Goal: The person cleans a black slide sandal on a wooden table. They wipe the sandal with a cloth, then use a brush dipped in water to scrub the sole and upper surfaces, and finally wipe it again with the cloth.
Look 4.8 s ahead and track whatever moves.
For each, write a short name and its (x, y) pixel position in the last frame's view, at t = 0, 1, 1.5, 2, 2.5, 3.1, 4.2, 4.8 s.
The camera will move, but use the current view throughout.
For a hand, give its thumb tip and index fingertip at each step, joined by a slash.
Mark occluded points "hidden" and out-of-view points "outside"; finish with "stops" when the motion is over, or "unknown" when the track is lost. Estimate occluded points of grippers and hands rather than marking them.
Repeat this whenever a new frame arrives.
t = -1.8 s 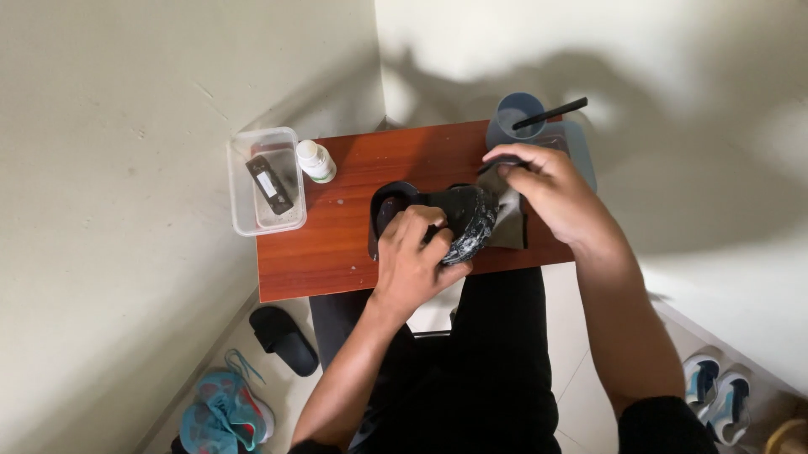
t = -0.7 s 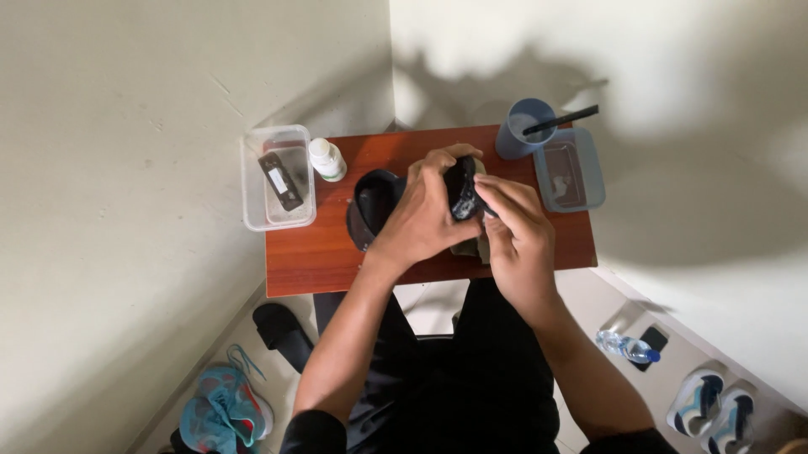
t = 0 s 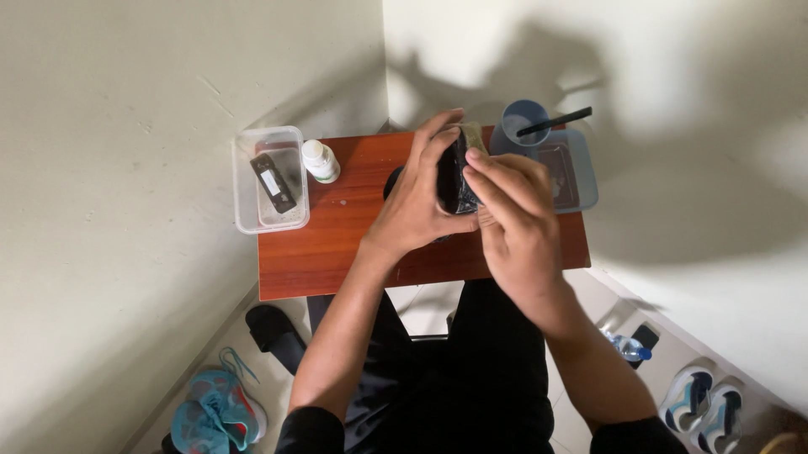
black shoe: (452, 179) (454, 187) (458, 176) (454, 171) (435, 190) (422, 185) (413, 187) (422, 185)
grey cloth with black trim: (476, 170) (515, 195) (474, 140) (472, 211) (460, 210) (437, 233) (458, 222) (491, 208)
left hand: (492, 217)/(463, 128) (490, 243)/(462, 145) (495, 223)/(450, 133) (487, 207)/(455, 113) (443, 174)/(455, 125) (413, 128)/(440, 130) (439, 146)/(421, 143) (439, 128)/(447, 127)
right hand: (479, 186)/(462, 167) (495, 116)/(499, 104) (491, 145)/(465, 135) (485, 177)/(464, 170) (465, 188)/(454, 179) (449, 206)/(435, 204) (486, 240)/(460, 242) (501, 179)/(503, 165)

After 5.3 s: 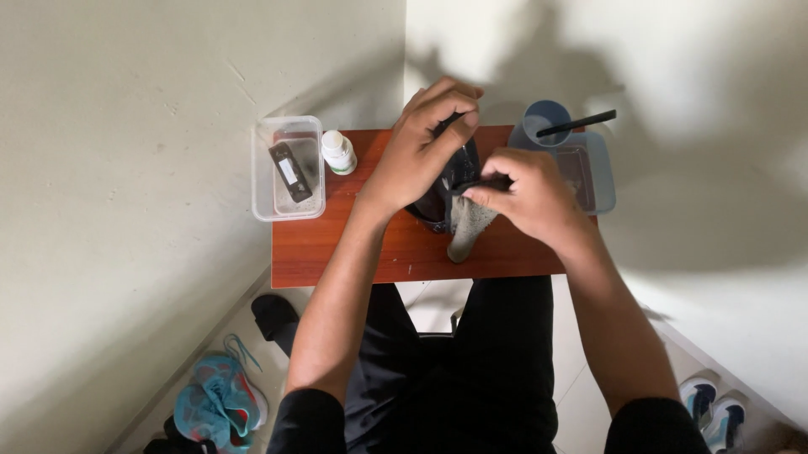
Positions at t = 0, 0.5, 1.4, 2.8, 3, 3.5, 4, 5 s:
black shoe: (449, 177) (450, 172) (446, 164) (444, 160) (442, 160) (443, 159) (436, 150) (437, 145)
grey cloth with black trim: (471, 219) (465, 233) (470, 234) (480, 195) (475, 214) (473, 229) (470, 235) (473, 217)
left hand: (476, 119)/(472, 132) (468, 112)/(465, 129) (460, 93)/(461, 107) (459, 90)/(457, 105) (456, 90)/(454, 108) (457, 90)/(456, 105) (440, 71)/(441, 89) (429, 66)/(426, 74)
right hand: (466, 193)/(486, 182) (465, 211)/(478, 208) (474, 245)/(469, 242) (462, 180)/(482, 178) (463, 196)/(477, 197) (463, 214)/(474, 214) (464, 223)/(468, 218) (498, 195)/(496, 189)

